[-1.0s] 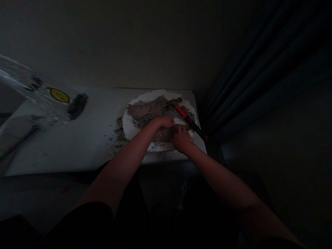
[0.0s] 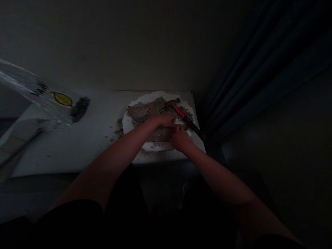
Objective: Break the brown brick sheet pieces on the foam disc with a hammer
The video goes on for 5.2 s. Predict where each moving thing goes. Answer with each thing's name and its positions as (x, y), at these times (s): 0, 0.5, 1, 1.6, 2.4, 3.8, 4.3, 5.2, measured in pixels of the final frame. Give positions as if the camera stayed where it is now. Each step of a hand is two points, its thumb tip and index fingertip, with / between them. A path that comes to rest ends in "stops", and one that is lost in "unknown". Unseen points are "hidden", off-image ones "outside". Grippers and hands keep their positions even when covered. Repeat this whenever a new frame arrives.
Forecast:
left hand: (172, 126)/(172, 126) (173, 124)/(173, 124) (142, 126)/(141, 128) (150, 127)/(149, 127) (174, 127)/(170, 128) (174, 125)/(172, 126) (155, 113)/(153, 110) unknown
right hand: (169, 139)/(173, 134) (169, 139)/(172, 134) (169, 139)/(173, 135) (165, 149)/(174, 131) (164, 151)/(173, 130) (164, 151)/(173, 130) (166, 151)/(173, 130) (165, 148)/(168, 128)

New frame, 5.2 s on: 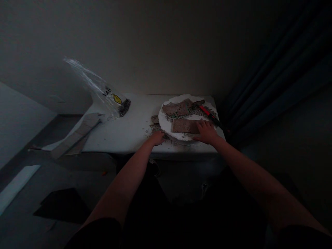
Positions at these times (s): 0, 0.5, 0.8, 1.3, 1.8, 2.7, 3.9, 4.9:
right hand: (193, 138)/(196, 122) (184, 143)/(182, 127) (188, 147)/(189, 134) (189, 151)/(190, 141) (195, 124)/(195, 124) (198, 125)/(195, 124) (204, 124)/(202, 119) (211, 119)/(207, 117)

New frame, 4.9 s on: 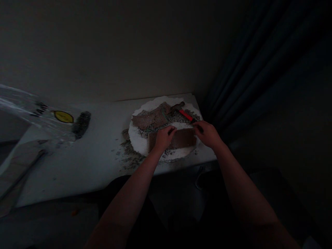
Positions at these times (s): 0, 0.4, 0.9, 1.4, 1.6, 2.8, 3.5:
hammer with red and black handle: (191, 120) (192, 120) (205, 116) (200, 139) (192, 144) (191, 140) (191, 143)
left hand: (175, 130)/(176, 130) (176, 130)/(177, 131) (177, 130)/(177, 131) (177, 130)/(178, 130) (177, 130)/(178, 130) (177, 131)/(178, 131) (172, 132)/(173, 124)
right hand: (196, 129)/(191, 126) (201, 134)/(200, 125) (206, 139)/(208, 126) (201, 161)/(198, 146) (196, 165)/(192, 149) (192, 163)/(188, 147) (191, 164)/(188, 148)

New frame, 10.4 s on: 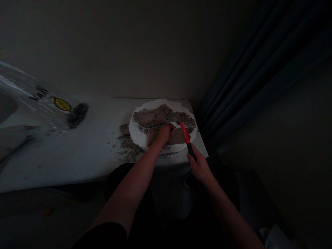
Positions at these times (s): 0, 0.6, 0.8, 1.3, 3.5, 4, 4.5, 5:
hammer with red and black handle: (187, 138) (185, 142) (186, 140) (185, 143) (190, 150) (198, 149) stops
left hand: (174, 129)/(175, 130) (174, 131)/(174, 128) (170, 128)/(171, 121) (166, 125)/(170, 119) (145, 125)/(145, 123) (176, 127)/(176, 128) stops
right hand: (188, 153)/(187, 140) (186, 156)/(185, 143) (186, 156)/(186, 143) (185, 156)/(184, 144) (192, 165)/(189, 154) (197, 164)/(196, 153) stops

